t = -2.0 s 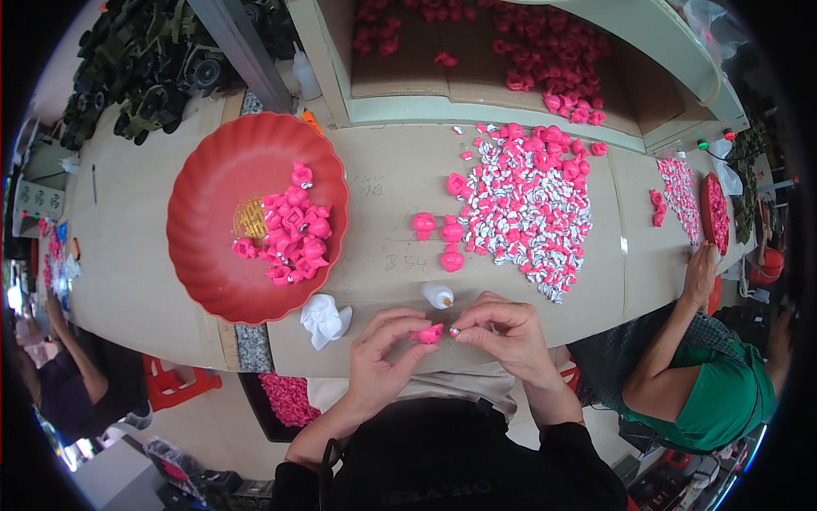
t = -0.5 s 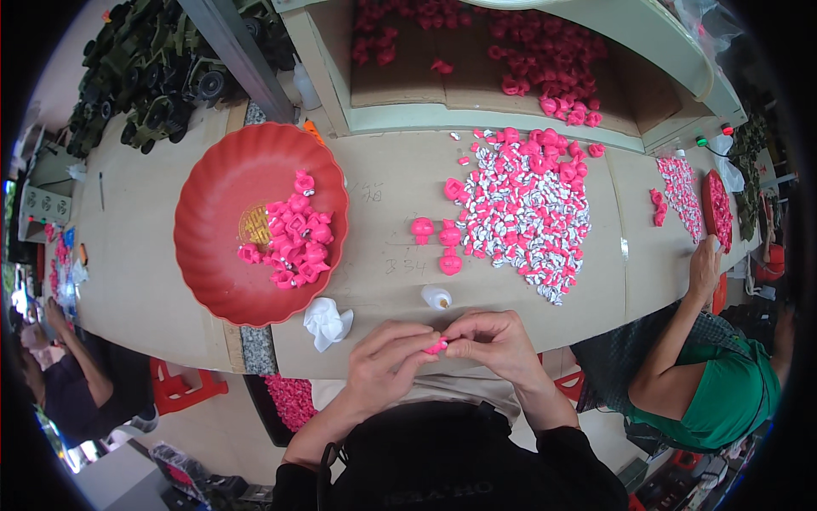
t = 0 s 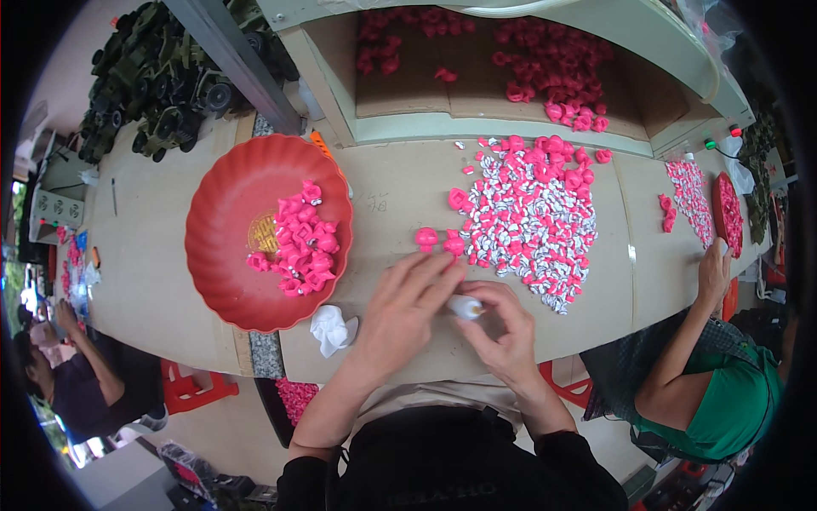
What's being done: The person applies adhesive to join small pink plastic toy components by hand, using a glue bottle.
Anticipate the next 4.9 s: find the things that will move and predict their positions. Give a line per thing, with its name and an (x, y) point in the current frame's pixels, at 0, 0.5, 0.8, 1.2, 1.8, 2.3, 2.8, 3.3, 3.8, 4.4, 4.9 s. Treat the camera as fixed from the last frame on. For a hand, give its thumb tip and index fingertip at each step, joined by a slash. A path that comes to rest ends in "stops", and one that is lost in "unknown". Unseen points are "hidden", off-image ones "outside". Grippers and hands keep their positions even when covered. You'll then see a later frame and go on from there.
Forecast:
glue bottle with yellow nozzle: (465, 307) (505, 342) (488, 348) (486, 350) (487, 348) (485, 320) (438, 307) stops
pink plastic toy body: (356, 274) (281, 191) stops
pink plastic toy body: (441, 292) (430, 310) (422, 324) (425, 326) (423, 324) (420, 327) (413, 345) (433, 346) (439, 347) (447, 355) (431, 364)
small pink and white toy insert: hidden hidden hidden hidden hidden hidden hidden (473, 312) (448, 341) hidden hidden
left hand: (428, 299)/(447, 265) (430, 320)/(429, 300) (431, 338)/(423, 318) (431, 339)/(427, 322) (428, 337)/(423, 320) (423, 340)/(419, 325) (422, 357)/(413, 338) (437, 359)/(432, 335) (441, 359)/(441, 336) (434, 354)/(451, 343) (416, 364)/(427, 347)
right hand: (460, 319)/(469, 294) (487, 350)/(499, 320) (472, 361)/(483, 333) (473, 361)/(481, 337) (475, 358)/(482, 335) (470, 341)/(478, 309) (476, 311)/(486, 290) (485, 311)/(487, 300) (459, 353)/(455, 340) (456, 354)/(455, 347) (443, 361)/(441, 354)

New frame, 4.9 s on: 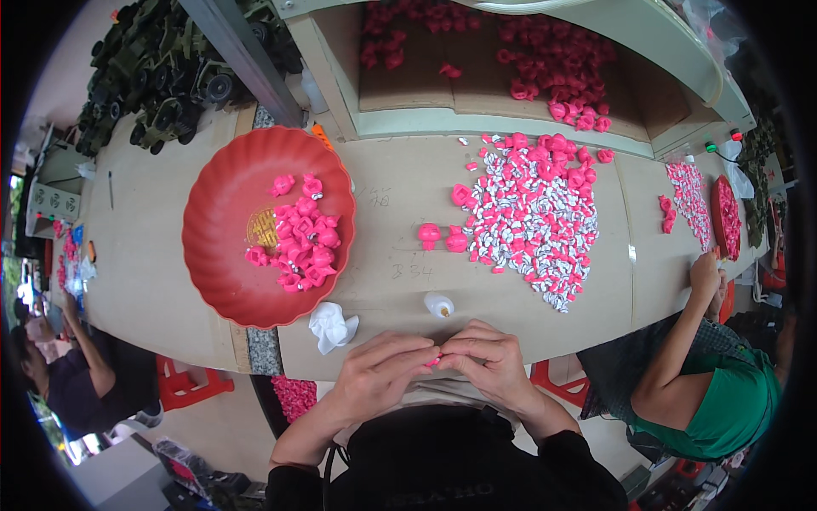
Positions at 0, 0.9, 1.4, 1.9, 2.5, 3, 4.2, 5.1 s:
glue bottle with yellow nozzle: (439, 304) (498, 333) (492, 350) (493, 348) (494, 345) (466, 313) (439, 308) (439, 308)
pink plastic toy body: (429, 234) (430, 305) (430, 325) (427, 323) (426, 323) (422, 334) (428, 343) (438, 348)
small pink and white toy insert: hidden hidden hidden hidden hidden hidden (478, 296) (450, 347)
left hand: (418, 361)/(429, 344) (429, 319)/(429, 293) (435, 335)/(433, 312) (434, 332)/(430, 314) (432, 334)/(427, 314) (425, 343)/(424, 332) (432, 354)/(427, 331) (442, 359)/(437, 336)
right hand: (445, 358)/(443, 351) (478, 344)/(488, 315) (473, 361)/(483, 332) unknown

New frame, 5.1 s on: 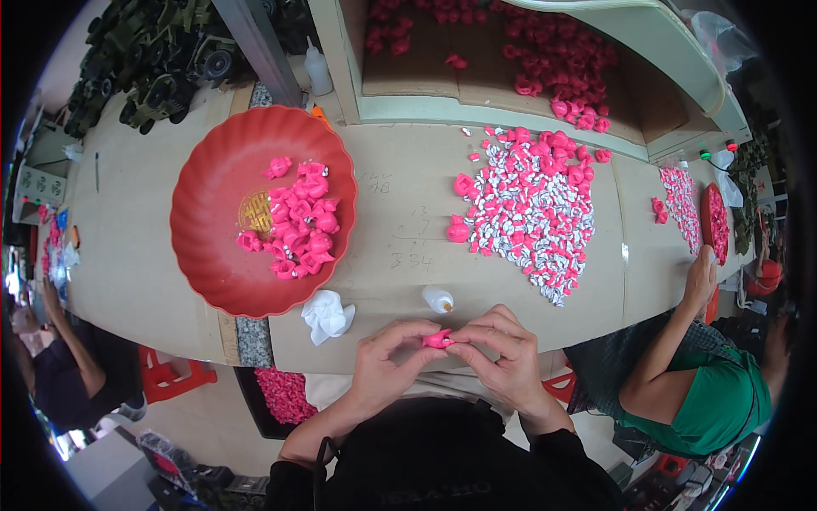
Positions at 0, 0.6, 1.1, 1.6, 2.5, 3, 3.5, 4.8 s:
glue bottle with yellow nozzle: (438, 299) (438, 299) (438, 299) (438, 299) (466, 298) (474, 297) (472, 298) (499, 315)
pink plastic toy body: (437, 340) (439, 341) (446, 351) (444, 351) (422, 341) (423, 336) (418, 320) hidden
pink plastic toy body: (457, 231) (457, 231) (457, 231) (457, 231) (457, 231) (457, 231) (457, 231) (435, 297)
left hand: (438, 351)/(434, 327) (436, 349)/(440, 330) (442, 357)/(447, 342) (440, 356)/(448, 341) (421, 346)/(427, 330) (422, 342)/(429, 328) (409, 326)/(417, 304) (437, 306)/(437, 286)
right hand: (455, 346)/(454, 332) (457, 352)/(457, 336) (452, 355)/(453, 348) (456, 352)/(455, 345) (457, 311)/(464, 284) (464, 310)/(473, 284) (463, 310)/(472, 284) (480, 327)/(495, 298)

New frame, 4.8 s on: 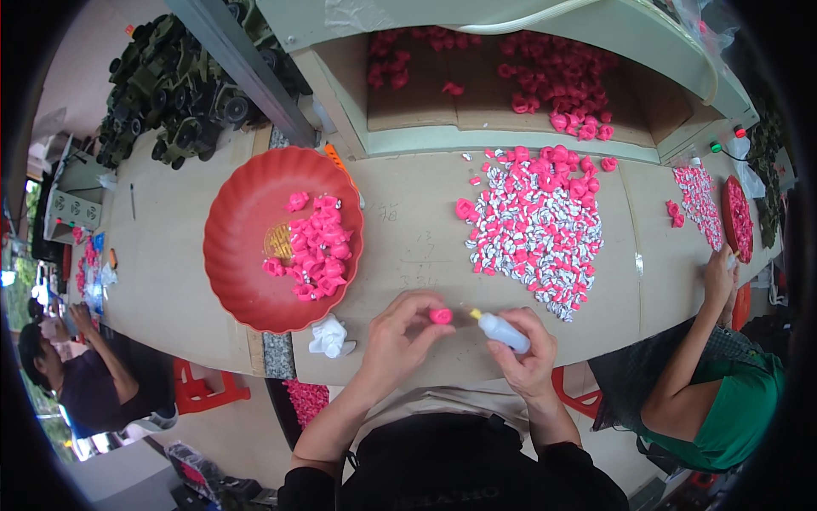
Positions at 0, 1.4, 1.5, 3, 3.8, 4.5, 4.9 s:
glue bottle with yellow nozzle: (503, 332) (490, 354) (491, 354) (440, 310) stops
pink plastic toy body: (440, 316) (432, 333) (432, 333) (431, 352) (441, 354) (458, 363) (455, 363)
small pink and white toy insert: hidden hidden hidden (481, 297) (449, 349) (464, 361) hidden
left hand: (444, 325)/(443, 306) (436, 345)/(428, 328) (437, 346)/(428, 328) (435, 367)/(431, 344) (443, 365)/(444, 341) (437, 361)/(463, 348) (435, 362)/(462, 348)
right hand: (486, 344)/(499, 315) (475, 363)/(486, 337) (475, 363)/(486, 336) (489, 303)/(491, 293) (457, 360)/(453, 343) (461, 365)/(460, 357) (461, 364)/(460, 357)

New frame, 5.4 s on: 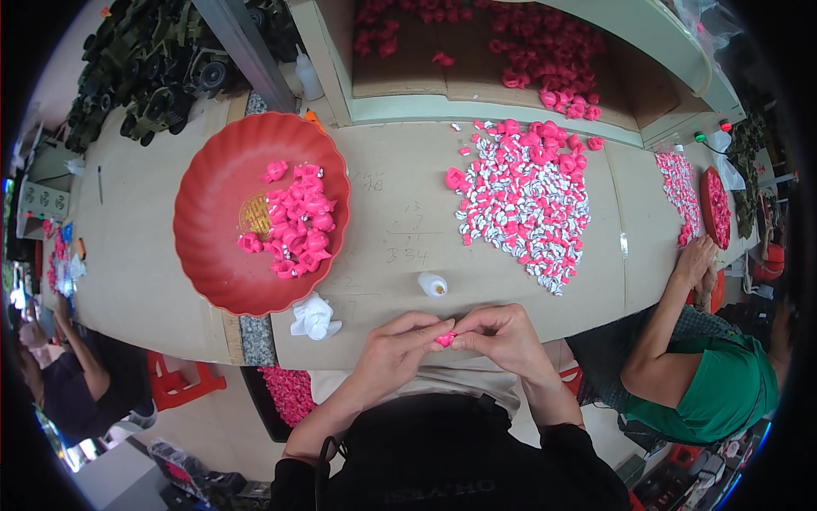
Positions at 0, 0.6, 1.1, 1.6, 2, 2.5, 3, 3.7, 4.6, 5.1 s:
glue bottle with yellow nozzle: (433, 284) (433, 284) (465, 284) (503, 290) (469, 305) (494, 339) (484, 342) (486, 340) (441, 286) (439, 286)
pink plastic toy body: (444, 339) (424, 335) hidden hidden hidden hidden hidden hidden hidden hidden
pink plastic toy body: (454, 178) (454, 178) (454, 178) (450, 253) (426, 315) (416, 314) (419, 321) (419, 320) (412, 329) (429, 337)
left hand: (427, 341)/(451, 320) (416, 338)/(429, 326) (403, 221)/(408, 179) (446, 261)/(449, 239) (429, 326)/(434, 299) (425, 328)/(419, 288) (429, 332)/(429, 306) (428, 331)/(428, 305) (423, 341)/(411, 319) (434, 351)/(427, 327)
right hand: (453, 340)/(451, 334) (465, 312)/(465, 292) (449, 298)/(455, 270) (477, 296)/(492, 265) (446, 318)/(457, 290) (473, 348)/(486, 318) (463, 356)/(476, 323) (467, 353)/(477, 322) (445, 301)/(449, 274) (496, 275)/(501, 257)

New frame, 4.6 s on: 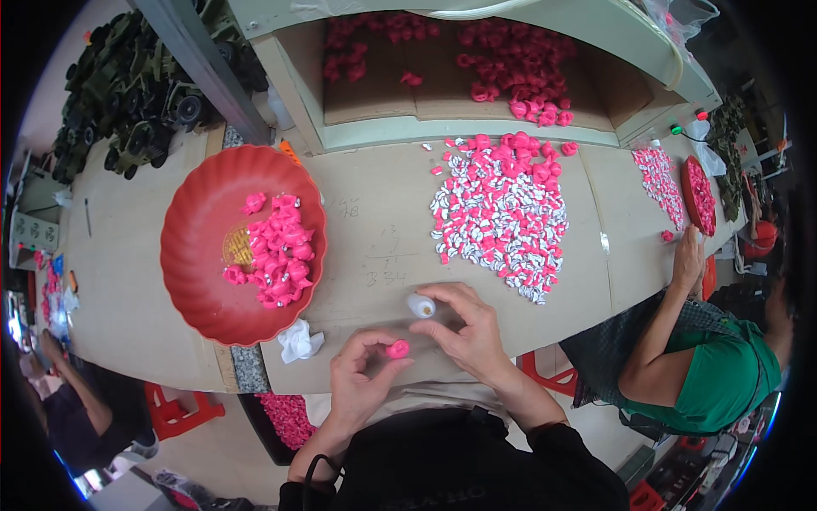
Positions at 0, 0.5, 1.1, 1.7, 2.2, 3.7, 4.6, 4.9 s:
glue bottle with yellow nozzle: (421, 305) (419, 306) (419, 306) (419, 306) (419, 306) (419, 306) (427, 297) (459, 300)
pink plastic toy body: (397, 349) (415, 355) (417, 353) (422, 348) (431, 352) (428, 355) (244, 309) (244, 309)
small pink and white toy insert: hidden (469, 283) (455, 303) (434, 346) (440, 348) hidden hidden hidden
left hand: (409, 359)/(395, 339) (421, 368)/(412, 345) (422, 368)/(418, 344) (423, 359)/(418, 338) (427, 358)/(430, 341) (433, 363)/(436, 340) (360, 290)/(353, 251) (469, 217)/(472, 186)
right hand: (428, 319)/(429, 292) (477, 289)/(479, 271) (466, 306)/(461, 295) (439, 351)/(436, 342) (442, 352)/(439, 343) (449, 333)/(444, 337) (423, 307)/(430, 282) (449, 304)/(462, 282)

